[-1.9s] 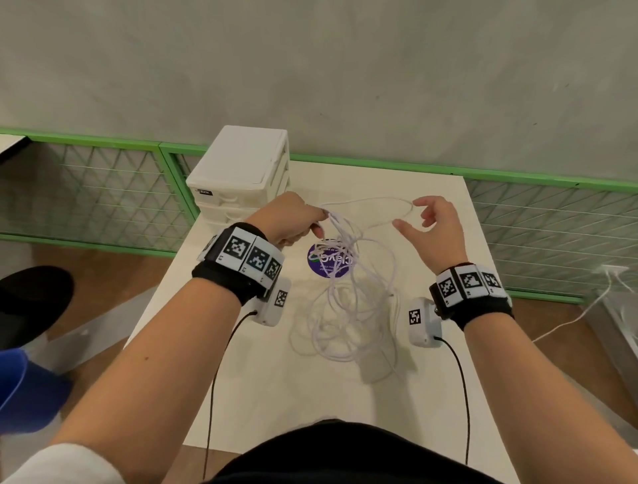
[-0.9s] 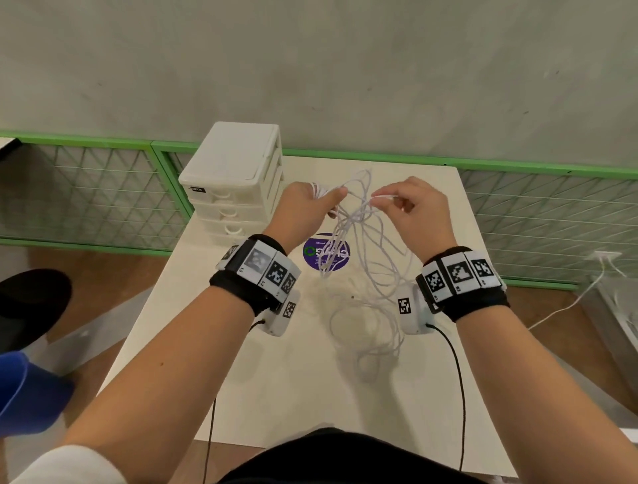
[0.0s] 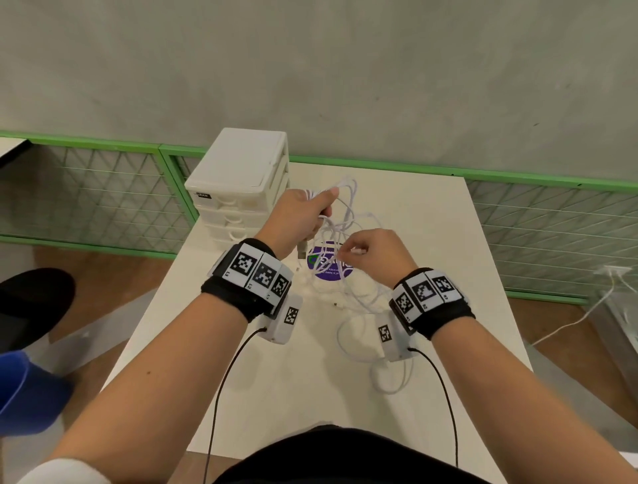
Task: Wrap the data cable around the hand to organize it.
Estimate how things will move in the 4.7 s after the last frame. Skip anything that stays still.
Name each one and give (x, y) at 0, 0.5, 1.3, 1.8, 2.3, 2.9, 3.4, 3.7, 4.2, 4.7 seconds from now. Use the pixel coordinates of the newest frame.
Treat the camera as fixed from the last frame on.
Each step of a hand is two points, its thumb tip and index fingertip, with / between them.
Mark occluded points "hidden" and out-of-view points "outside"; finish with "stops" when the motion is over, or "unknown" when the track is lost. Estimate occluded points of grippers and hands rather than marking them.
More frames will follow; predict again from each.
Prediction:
white data cable: (344, 245) (339, 233) (339, 247) (342, 245) (347, 247) (344, 249) (343, 257) (340, 258) (340, 258) (354, 248)
left hand: (337, 187)/(325, 215) (321, 173)/(315, 201) (331, 182)/(324, 211) (323, 190)/(313, 221) (324, 192)/(311, 226) (304, 192)/(312, 214) (312, 195)/(298, 224) (345, 195)/(339, 224) (347, 190)/(346, 223) (355, 196)/(327, 211)
right hand: (340, 253)/(341, 254) (358, 295)/(356, 296) (363, 255)/(357, 247) (364, 222)/(354, 230) (363, 216)/(354, 222) (358, 232)/(348, 248) (385, 212)/(374, 201) (355, 239)/(341, 242) (341, 242)/(328, 237) (364, 229)/(356, 220)

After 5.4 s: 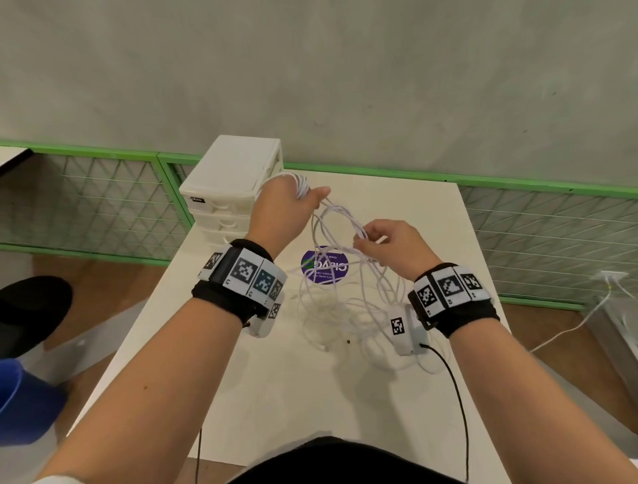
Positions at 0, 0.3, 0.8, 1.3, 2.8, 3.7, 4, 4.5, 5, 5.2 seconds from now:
white data cable: (347, 250) (342, 245) (348, 238) (328, 229) (335, 254) (328, 251) (328, 238) (329, 239) (322, 238) (324, 235)
left hand: (328, 182)/(302, 205) (320, 175)/(304, 200) (325, 207)/(299, 222) (268, 154)/(260, 180) (321, 206)/(306, 223) (292, 200)/(279, 221) (323, 222)/(305, 223) (296, 214)/(282, 228) (268, 207)/(252, 217) (289, 209)/(271, 221)
right hand: (355, 241)/(355, 239) (361, 247)/(352, 239) (368, 204)/(377, 197) (414, 264)/(425, 279) (337, 232)/(340, 208) (361, 238)/(361, 245) (360, 220)/(354, 231) (364, 248)/(367, 245) (383, 253)/(385, 250) (380, 252)/(378, 226)

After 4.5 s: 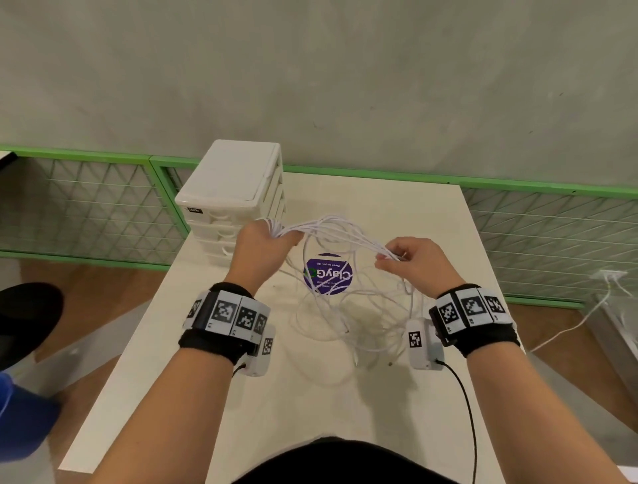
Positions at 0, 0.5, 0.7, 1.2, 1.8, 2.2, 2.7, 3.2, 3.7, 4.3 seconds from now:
white data cable: (337, 254) (330, 253) (332, 249) (340, 249) (331, 256) (324, 260) (323, 251) (316, 251) (323, 258) (327, 261)
left hand: (302, 229)/(287, 244) (272, 222)/(256, 233) (295, 223)/(275, 236) (299, 220)/(275, 245) (289, 207)/(277, 230) (305, 208)/(270, 221) (309, 201)/(277, 221) (282, 198)/(257, 220) (308, 219)/(287, 234) (315, 235)/(309, 239)
right hand: (374, 263)/(377, 259) (394, 267)/(396, 264) (391, 267)/(388, 239) (392, 244)/(390, 234) (409, 247)/(408, 256) (417, 243)/(395, 238) (354, 251)/(350, 250) (396, 225)/(390, 228) (394, 214)/(383, 215) (366, 236)/(354, 224)

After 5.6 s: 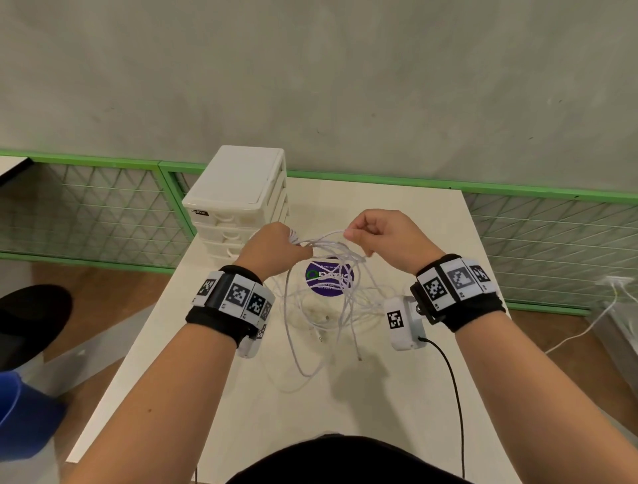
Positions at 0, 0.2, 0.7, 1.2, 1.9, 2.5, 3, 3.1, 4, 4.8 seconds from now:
white data cable: (331, 274) (324, 277) (321, 271) (316, 282) (325, 281) (330, 280) (331, 277) (335, 276) (328, 293) (319, 256)
left hand: (311, 250)/(286, 251) (306, 238)/(285, 242) (296, 237)/(274, 243) (292, 240)/(270, 244) (321, 250)/(292, 248) (335, 252)/(299, 252) (336, 246)/(297, 243) (347, 249)/(305, 244) (335, 229)/(305, 245) (299, 195)/(286, 222)
right hand: (344, 234)/(351, 239) (343, 250)/(370, 267) (361, 256)/(379, 271) (369, 289)/(381, 300) (361, 245)/(370, 229) (364, 231)/(352, 230) (358, 220)/(350, 224) (342, 233)/(338, 240) (320, 273)/(331, 284) (388, 302)/(385, 289)

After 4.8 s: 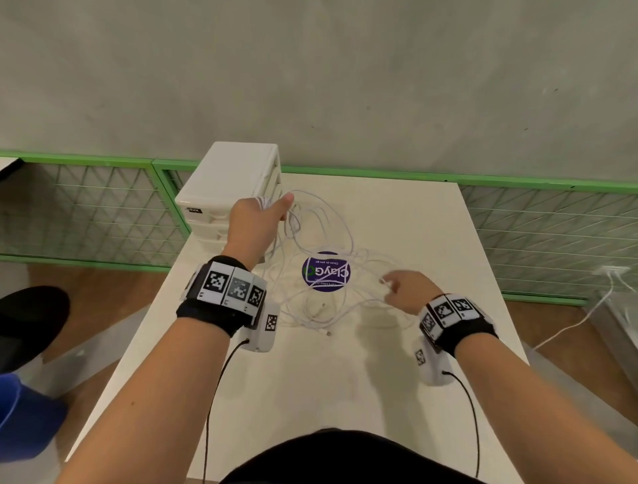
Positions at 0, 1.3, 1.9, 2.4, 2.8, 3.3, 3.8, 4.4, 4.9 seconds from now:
white data cable: (314, 251) (325, 267) (352, 220) (357, 236) (344, 242) (331, 237) (304, 181) (312, 192) (308, 212)
left hand: (292, 190)/(280, 218) (336, 201)/(310, 231) (327, 195)/(288, 209) (316, 220)/(295, 238) (307, 204)/(292, 219) (334, 221)/(312, 229) (278, 137)/(282, 154) (287, 159)/(292, 178) (288, 166)/(286, 189)
right hand: (384, 297)/(381, 284) (315, 228)/(324, 185) (376, 195)/(374, 178) (373, 207)/(370, 204) (364, 241)/(350, 241) (348, 226)/(335, 211) (349, 289)/(339, 297) (362, 251)/(364, 236) (366, 213)/(354, 209)

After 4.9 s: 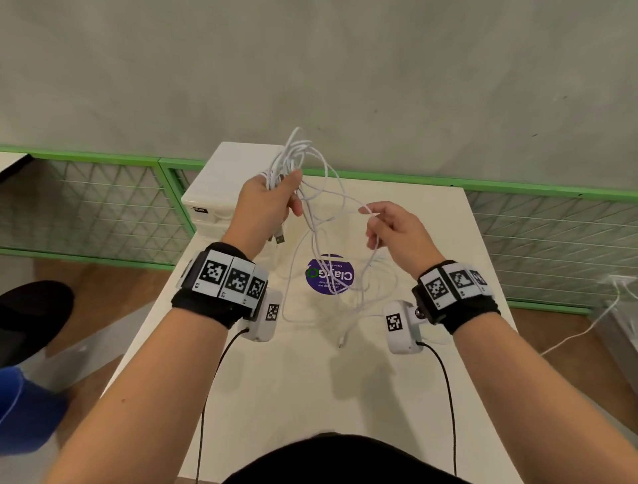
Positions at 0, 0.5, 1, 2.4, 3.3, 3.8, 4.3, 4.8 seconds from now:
white data cable: (314, 215) (326, 220) (332, 234) (341, 255) (332, 250) (328, 250) (318, 255) (315, 253)
left hand: (295, 169)/(292, 192) (305, 190)/(308, 210) (325, 200)/(314, 212) (337, 239)/(321, 248) (324, 225)/(313, 236) (317, 223)/(295, 238) (286, 217)/(271, 235) (310, 213)/(290, 228)
right hand: (372, 217)/(361, 213) (375, 208)/(363, 209) (343, 228)/(336, 236) (353, 214)/(341, 215) (362, 225)/(345, 220) (371, 242)/(375, 240) (437, 257)/(442, 269) (385, 228)/(373, 204)

